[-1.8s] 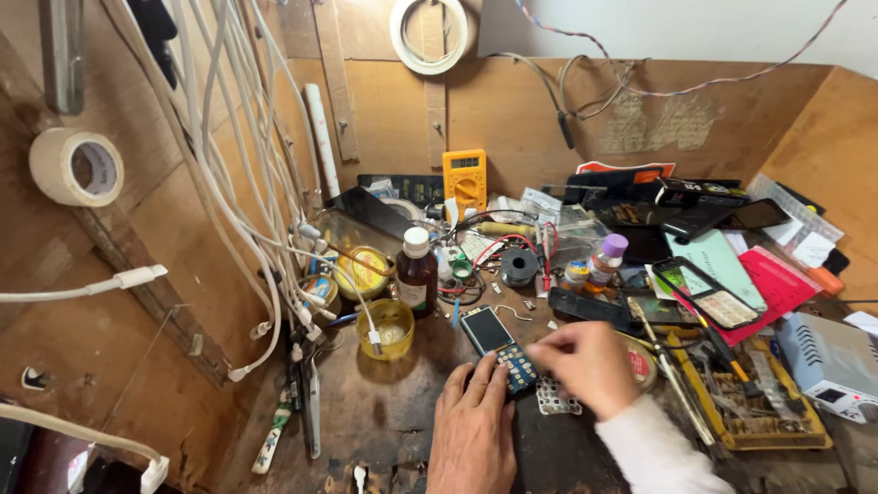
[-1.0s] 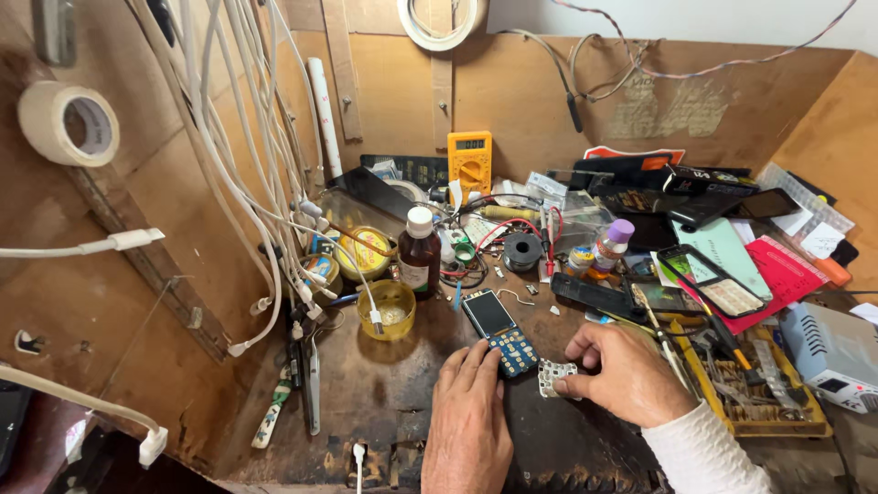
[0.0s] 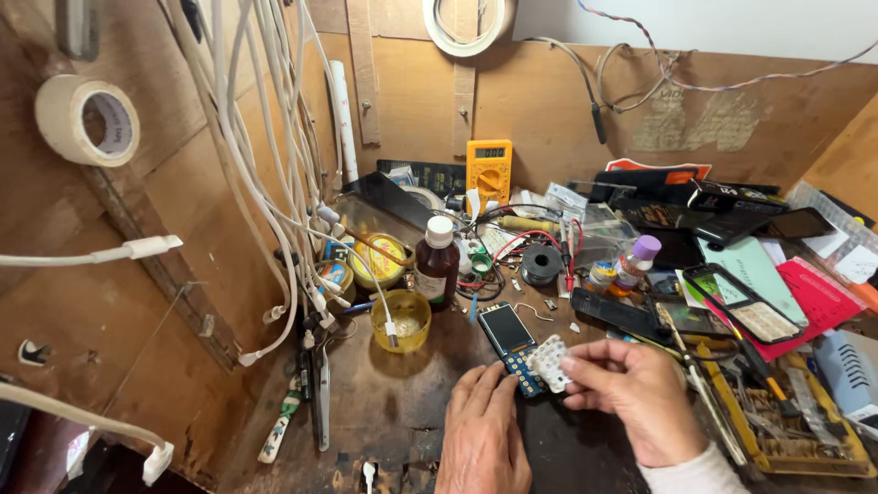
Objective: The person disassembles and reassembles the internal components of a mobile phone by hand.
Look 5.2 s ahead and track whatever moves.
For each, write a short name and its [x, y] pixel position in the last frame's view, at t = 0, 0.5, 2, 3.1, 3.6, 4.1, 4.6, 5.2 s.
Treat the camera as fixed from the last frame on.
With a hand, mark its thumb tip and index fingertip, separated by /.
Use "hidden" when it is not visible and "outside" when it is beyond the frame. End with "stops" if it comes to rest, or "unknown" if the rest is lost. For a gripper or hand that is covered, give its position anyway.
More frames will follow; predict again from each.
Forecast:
white keypad dome membrane: [550, 364] [529, 363] [524, 358] [525, 358] [529, 358] stops
left hand: [508, 413]/[511, 375] [514, 415]/[518, 384] [537, 420]/[524, 376] [536, 414]/[526, 376] [532, 411]/[527, 373] [533, 412]/[529, 374] [534, 417]/[531, 374] [530, 423]/[529, 375]
right hand: [573, 363]/[570, 358] [544, 356]/[554, 371] [539, 355]/[546, 372] [535, 357]/[547, 372] [553, 343]/[557, 354] [572, 377]/[571, 355] [576, 383]/[566, 368] [573, 384]/[565, 366]

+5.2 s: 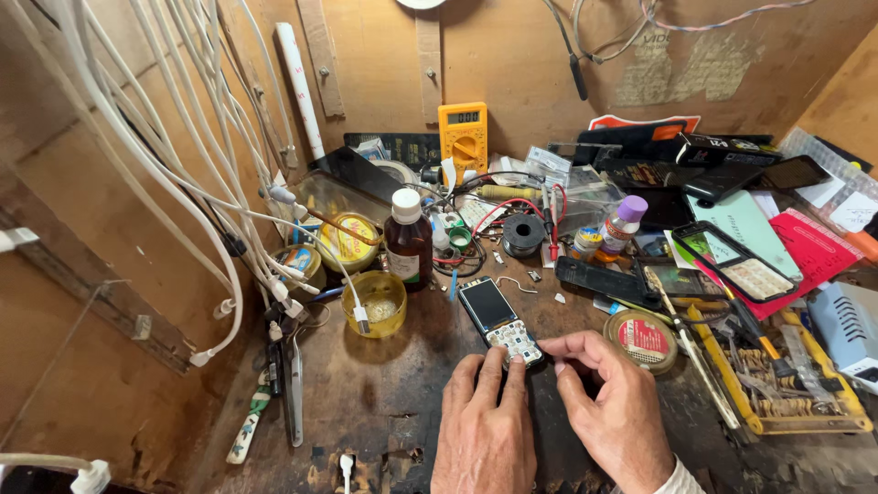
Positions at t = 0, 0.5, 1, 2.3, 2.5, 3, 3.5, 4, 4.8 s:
white keypad dome membrane: [514, 344] [625, 424] hidden [514, 354] stops
right hand: [558, 364]/[549, 346] [595, 404]/[587, 373] [546, 376]/[537, 354] [543, 381]/[537, 362] [563, 366]/[556, 351] [568, 370]/[554, 354] [565, 373]/[553, 355] [536, 381]/[526, 343] [535, 379]/[524, 352]

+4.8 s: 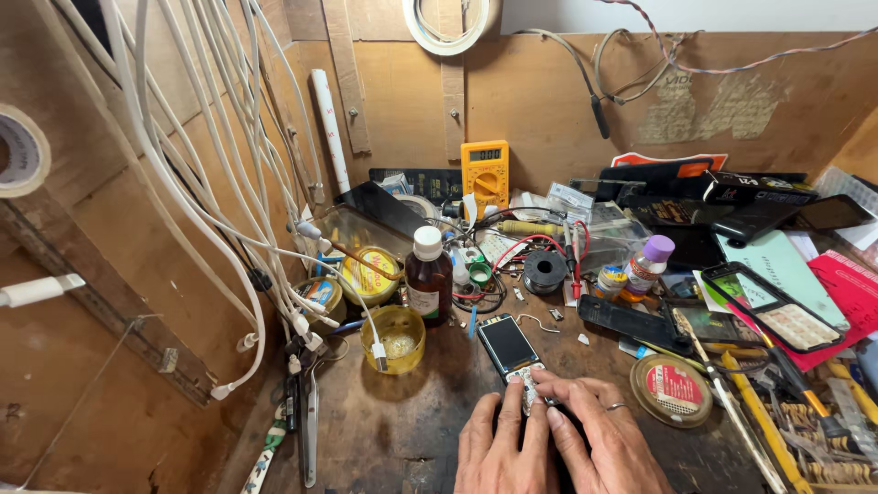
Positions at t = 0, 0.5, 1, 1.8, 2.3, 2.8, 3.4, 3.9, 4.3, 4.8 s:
right hand: [554, 415]/[543, 386] [557, 413]/[548, 381] [561, 411]/[549, 385] [565, 409]/[553, 381] [565, 409]/[551, 382] [591, 399]/[573, 380] [592, 412]/[577, 396] [580, 401]/[569, 386] [591, 420]/[576, 392] [593, 435]/[586, 400]

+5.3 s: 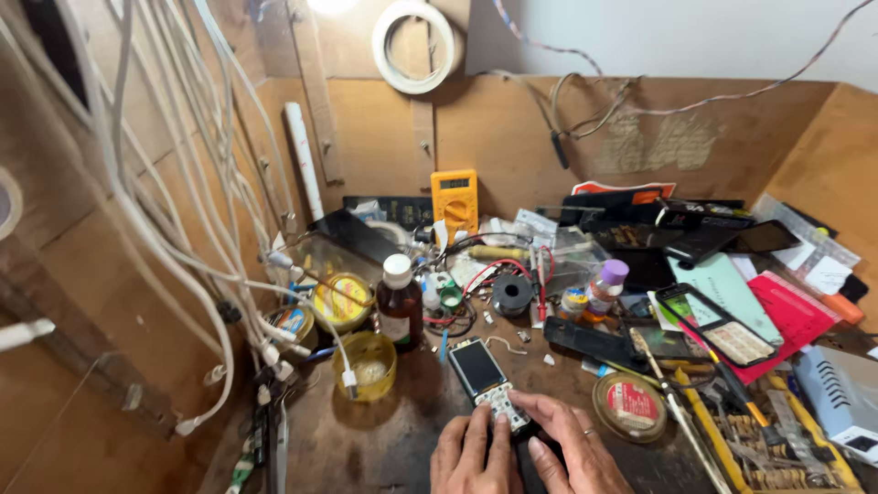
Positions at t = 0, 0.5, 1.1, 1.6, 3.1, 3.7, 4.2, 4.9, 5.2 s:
left hand: [505, 446]/[497, 415] [511, 457]/[498, 414] [515, 465]/[500, 410] [517, 469]/[500, 410] [515, 460]/[501, 412] stops
right hand: [533, 441]/[525, 397] [521, 452]/[518, 395] stops

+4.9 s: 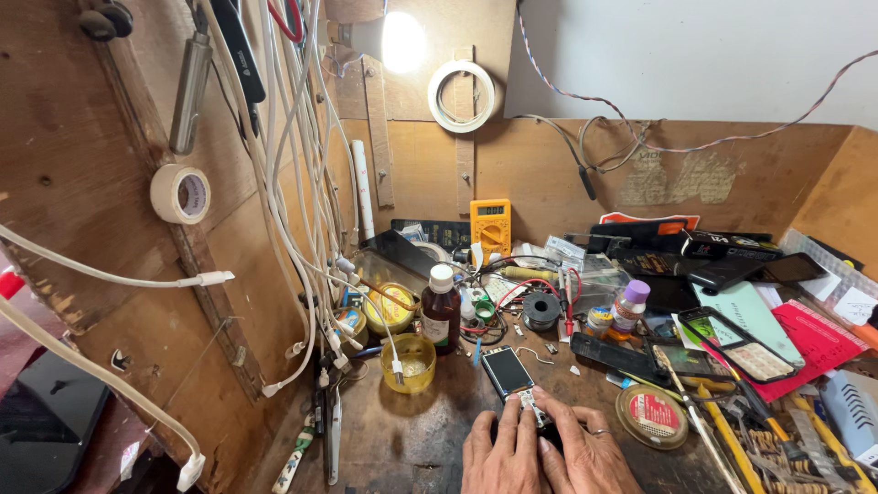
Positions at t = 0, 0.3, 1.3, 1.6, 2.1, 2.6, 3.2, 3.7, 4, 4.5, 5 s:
left hand: [535, 448]/[523, 407] [534, 447]/[523, 407] [535, 448]/[523, 408] [532, 447]/[523, 407] [532, 440]/[522, 410] [529, 441]/[522, 406] [541, 455]/[529, 405] [541, 457]/[529, 404] [543, 459]/[528, 405] [540, 459]/[527, 406] [534, 458]/[493, 390]

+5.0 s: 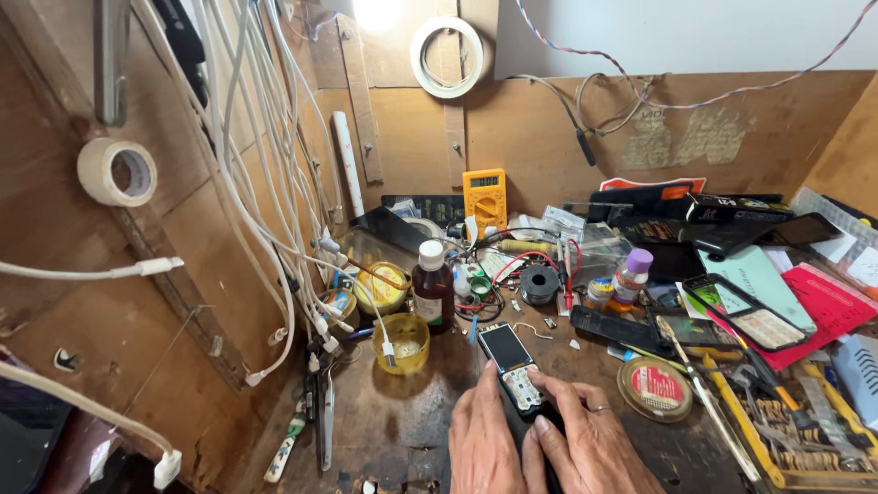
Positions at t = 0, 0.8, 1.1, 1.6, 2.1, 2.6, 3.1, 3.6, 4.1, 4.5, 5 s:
left hand: [530, 438]/[485, 370] [531, 431]/[512, 380] [532, 424]/[520, 384] stops

